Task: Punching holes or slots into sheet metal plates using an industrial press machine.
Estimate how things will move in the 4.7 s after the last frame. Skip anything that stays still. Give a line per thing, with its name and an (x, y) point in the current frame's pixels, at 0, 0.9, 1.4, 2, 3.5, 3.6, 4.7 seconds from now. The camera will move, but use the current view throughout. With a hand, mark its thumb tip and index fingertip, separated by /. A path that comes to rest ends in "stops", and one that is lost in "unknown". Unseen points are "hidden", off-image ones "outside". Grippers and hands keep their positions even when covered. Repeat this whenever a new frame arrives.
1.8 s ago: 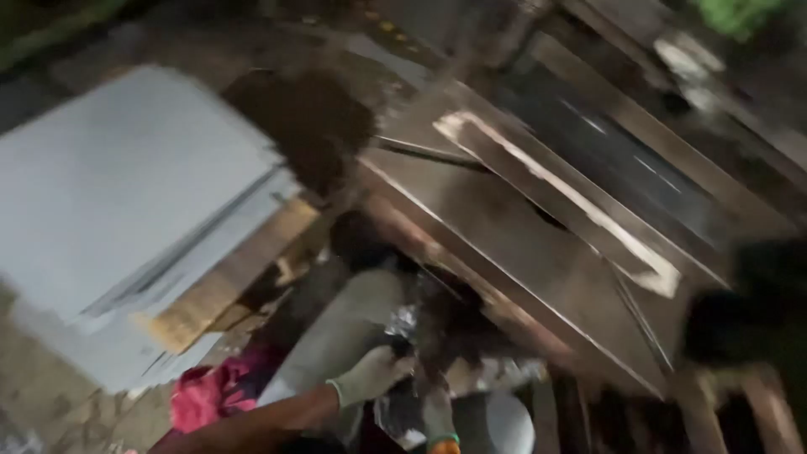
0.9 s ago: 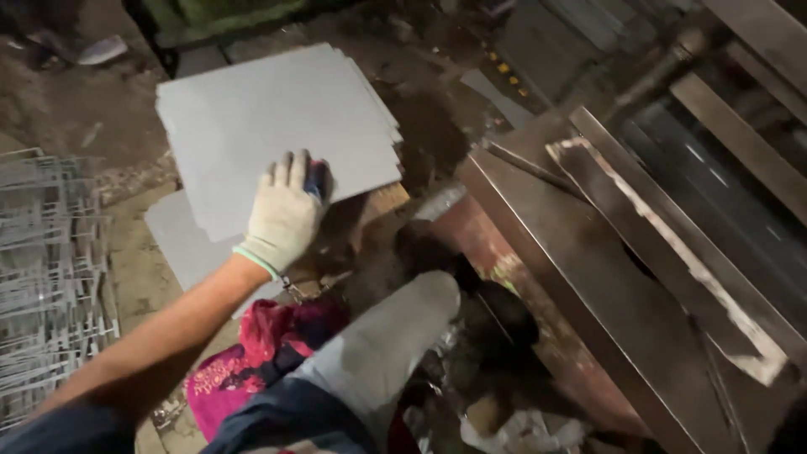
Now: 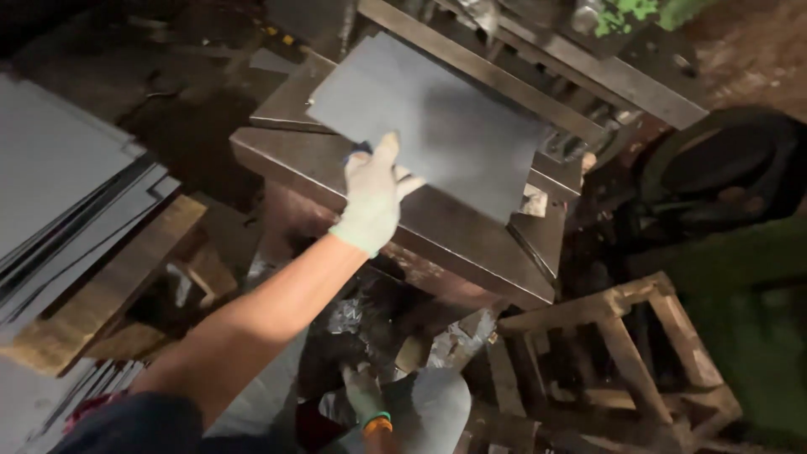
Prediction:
grey metal sheet: (429, 124) (449, 118) (448, 126) (443, 164) (388, 286) (383, 290) (452, 118)
grey metal sheet: (44, 164) (44, 164) (44, 164) outside (457, 119) (457, 121) (353, 274)
small blue sheet-lifting tool: (361, 151) (394, 148) (336, 155) (25, 228) (400, 135) (401, 136) (408, 148)
left hand: (391, 137)/(387, 149) (426, 131)/(428, 136) (370, 144)/(378, 161) (45, 238)/(13, 206) (435, 124)/(433, 133) (414, 188)/(401, 167) (438, 137)/(434, 143)
right hand: (350, 377)/(346, 369) (372, 338)/(363, 326) (485, 151)/(461, 143) (454, 211)/(448, 198) (409, 352)/(415, 325) (426, 347)/(430, 324) (394, 338)/(381, 317)

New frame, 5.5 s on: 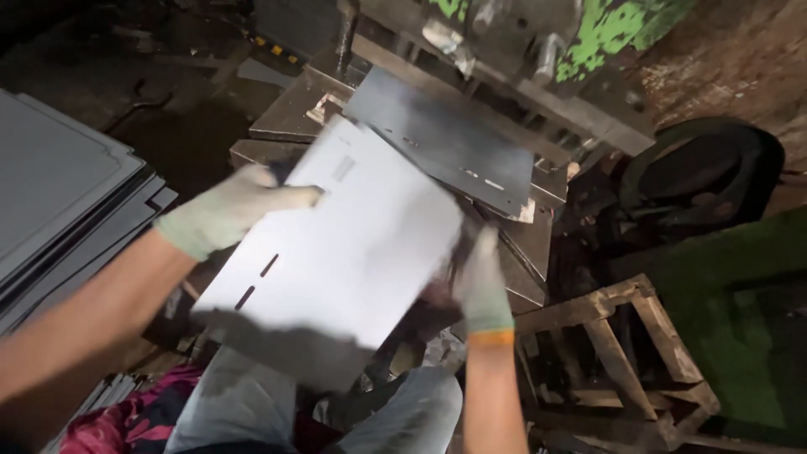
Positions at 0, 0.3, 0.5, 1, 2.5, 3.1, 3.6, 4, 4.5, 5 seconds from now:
grey metal sheet: (441, 139) (476, 202) (390, 238) (404, 240) hidden hidden hidden hidden hidden hidden
grey metal sheet: (334, 250) (357, 174) (419, 138) (434, 141) (398, 230) (386, 226) stops
grey metal sheet: (50, 187) (50, 187) (50, 187) (50, 187) (50, 187) outside outside outside outside outside
small blue sheet-lifting tool: hidden hidden hidden (388, 164) (23, 236) (39, 251) (12, 230) (44, 266) outside (27, 240)
left hand: (316, 215)/(314, 230) (294, 163)/(299, 171) (387, 158)/(379, 163) (416, 152)/(414, 156) (79, 247)/(11, 210) (78, 255)/(33, 226) (69, 248)/(15, 214) (85, 281)/(24, 242) (56, 238)/(10, 220) (44, 258)/(12, 237)
right hand: (480, 220)/(459, 219) (452, 250)/(432, 240) (410, 291)/(395, 282) (424, 285)/(403, 278) (397, 281)/(406, 279) (359, 267)/(380, 261) (354, 269)/(379, 257) (351, 271)/(372, 259) (373, 264)/(374, 257) (357, 275)/(374, 257)

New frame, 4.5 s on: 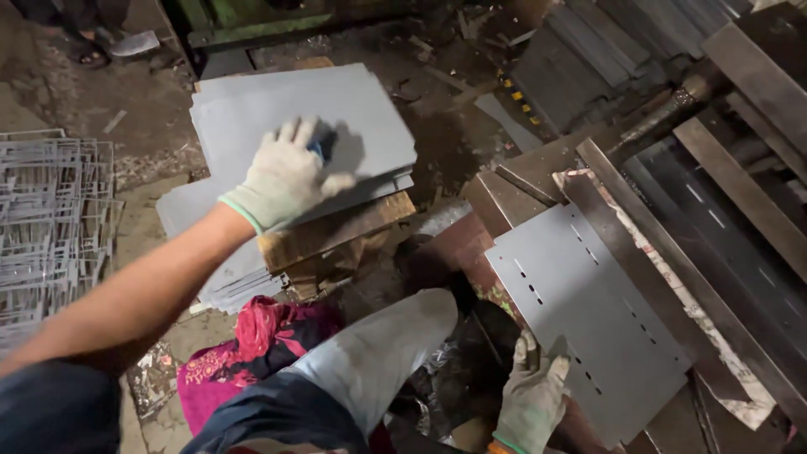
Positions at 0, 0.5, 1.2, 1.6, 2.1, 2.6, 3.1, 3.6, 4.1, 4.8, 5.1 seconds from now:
grey metal sheet: (303, 132) (315, 143) (304, 137) (350, 88) (645, 287) (725, 288) (719, 294) (710, 284) (603, 325) (542, 359) (533, 370)
grey metal sheet: hidden hidden hidden hidden (400, 173) (400, 173) (400, 173) (286, 145) (418, 148) (718, 282) (713, 291)
small blue sheet-lifting tool: (320, 143) (331, 173) (336, 182) (212, 15) (547, 263) (631, 273) (633, 269) (325, 175) (290, 123) (623, 262) (625, 263)
left hand: (349, 183)/(330, 154) (332, 190)/(325, 166) (331, 202)/(336, 174) (286, 43)/(281, 76) (597, 271)/(581, 274) (684, 283)/(660, 283) (691, 284)/(680, 287) (351, 197)/(323, 149) (359, 121)/(360, 157) (675, 273)/(650, 271) (682, 273)/(660, 275)
right hand: (548, 345)/(547, 335) (522, 342)/(547, 335) (560, 354)/(555, 335) (560, 368)/(554, 344) (543, 370)/(544, 358) (532, 369)/(539, 359) (668, 396)/(649, 364) (729, 317)/(698, 286) (599, 382)/(591, 354) (493, 423)/(520, 417) (488, 436)/(515, 428)

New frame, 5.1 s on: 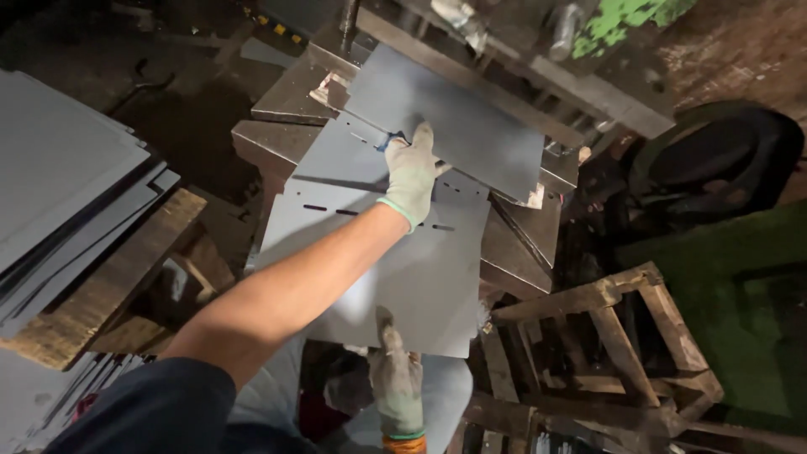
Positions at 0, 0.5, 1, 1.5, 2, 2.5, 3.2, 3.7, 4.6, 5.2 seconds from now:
grey metal sheet: (372, 267) (353, 229) (431, 115) (447, 122) (444, 123) (486, 138) (378, 207) (378, 207) (378, 207) hidden
grey metal sheet: (448, 126) (471, 125) (419, 250) (350, 279) (373, 285) (355, 145) (436, 121) (438, 122) (409, 160) (381, 226)
grey metal sheet: (50, 161) (50, 161) (50, 161) (50, 161) (50, 161) (50, 161) (50, 161) (50, 161) outside (93, 122)
small blue sheet-lifting tool: (392, 140) (383, 134) (373, 127) (396, 144) (338, 141) (252, 136) (389, 147) (391, 140) (53, 244) outside
left hand: (428, 125)/(420, 136) (334, 186)/(342, 189) (403, 128)/(402, 129) (425, 130)/(423, 135) (403, 196)/(386, 193) (302, 141)/(305, 159) (423, 135)/(409, 140) (427, 129)/(421, 133) (90, 261)/(31, 223) (53, 155)/(61, 143)
right hand: (376, 341)/(390, 319) (475, 224)/(456, 212) (424, 284)/(414, 271) (386, 352)/(376, 330) (429, 342)/(425, 321) (457, 200)/(435, 198) (406, 289)/(388, 272) (395, 258)/(376, 259) (440, 207)/(427, 197) (376, 269)/(383, 260)

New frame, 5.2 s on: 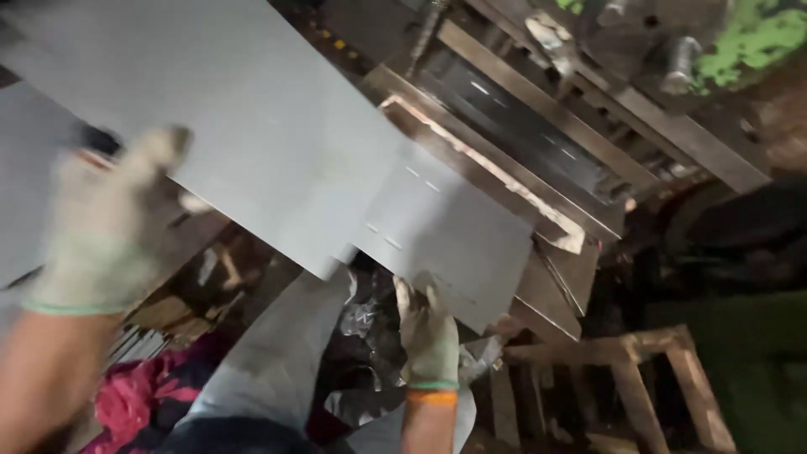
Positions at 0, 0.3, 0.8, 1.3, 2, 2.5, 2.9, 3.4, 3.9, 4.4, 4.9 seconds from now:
grey metal sheet: (233, 113) (488, 155) (506, 153) (512, 162) (485, 188) (421, 278) (410, 279) (424, 301) (392, 252) (502, 152) (508, 153)
grey metal sheet: hidden (142, 149) (142, 149) (142, 149) (31, 80) (495, 150) (511, 150) (522, 160) (524, 149) (417, 289) (399, 295)
small blue sheet-lifting tool: (97, 141) (411, 168) (449, 171) (439, 162) outside (437, 165) (455, 168) (394, 172) (292, 178) (448, 168) (451, 165)
left hand: (180, 135)/(186, 125) (448, 167)/(446, 171) (488, 162)/(477, 166) (457, 164)/(458, 169) (47, 127)/(40, 139) (468, 164)/(459, 170) (494, 163)/(484, 168) (485, 192)/(472, 186) (346, 186)/(358, 201) (480, 158)/(472, 160) (488, 161)/(477, 162)
right hand: (418, 279)/(424, 271) (407, 283)/(438, 282) (436, 287)/(429, 281) (538, 219)/(505, 198) (493, 249)/(481, 237) (436, 343)/(433, 321) (409, 362)/(427, 343) (453, 378)/(455, 353) (515, 218)/(494, 207) (438, 356)/(429, 330) (428, 366)/(418, 344)

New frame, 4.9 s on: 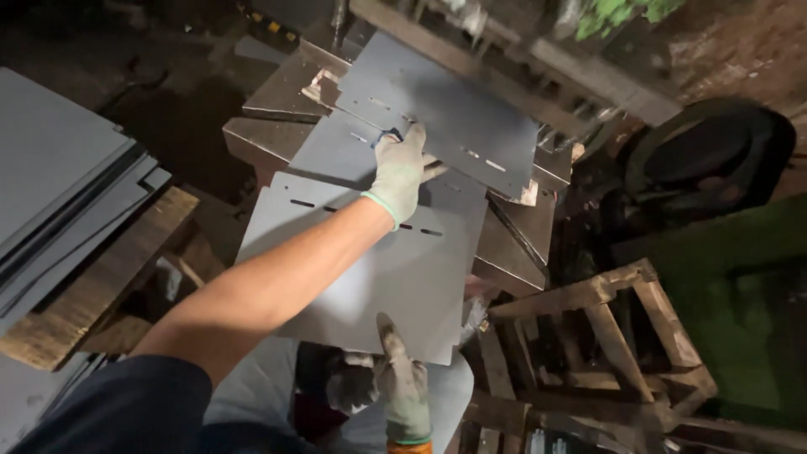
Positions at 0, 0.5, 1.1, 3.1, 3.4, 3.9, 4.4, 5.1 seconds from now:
grey metal sheet: (439, 116) (460, 139) (381, 220) hidden hidden hidden hidden hidden
grey metal sheet: (353, 271) (344, 242) (428, 119) (380, 220) (380, 220) (380, 220) (380, 220) hidden
grey metal sheet: (48, 158) (48, 158) (48, 158) (186, 116) (424, 128) (446, 125) (456, 142) (401, 221)
grey metal sheet: hidden hidden hidden (34, 169) (34, 169) (34, 169) (34, 169) (159, 103)
small blue sheet-lifting tool: (388, 136) (385, 137) (381, 139) (30, 143) (363, 151) (392, 149) (333, 141) hidden
left hand: (422, 128)/(414, 131) (332, 190)/(324, 210) (398, 135)/(394, 135) (110, 116)/(132, 133) (394, 139)/(391, 144) (424, 134)/(419, 143) (344, 143)/(343, 156) (114, 155)/(125, 174)
right hand: (392, 335)/(382, 317) (472, 233)/(449, 221) (405, 281)/(392, 265) (384, 314)/(366, 284) (383, 280)/(397, 264) (396, 275)/(382, 266) (488, 173)/(469, 161) (429, 286)/(425, 266)

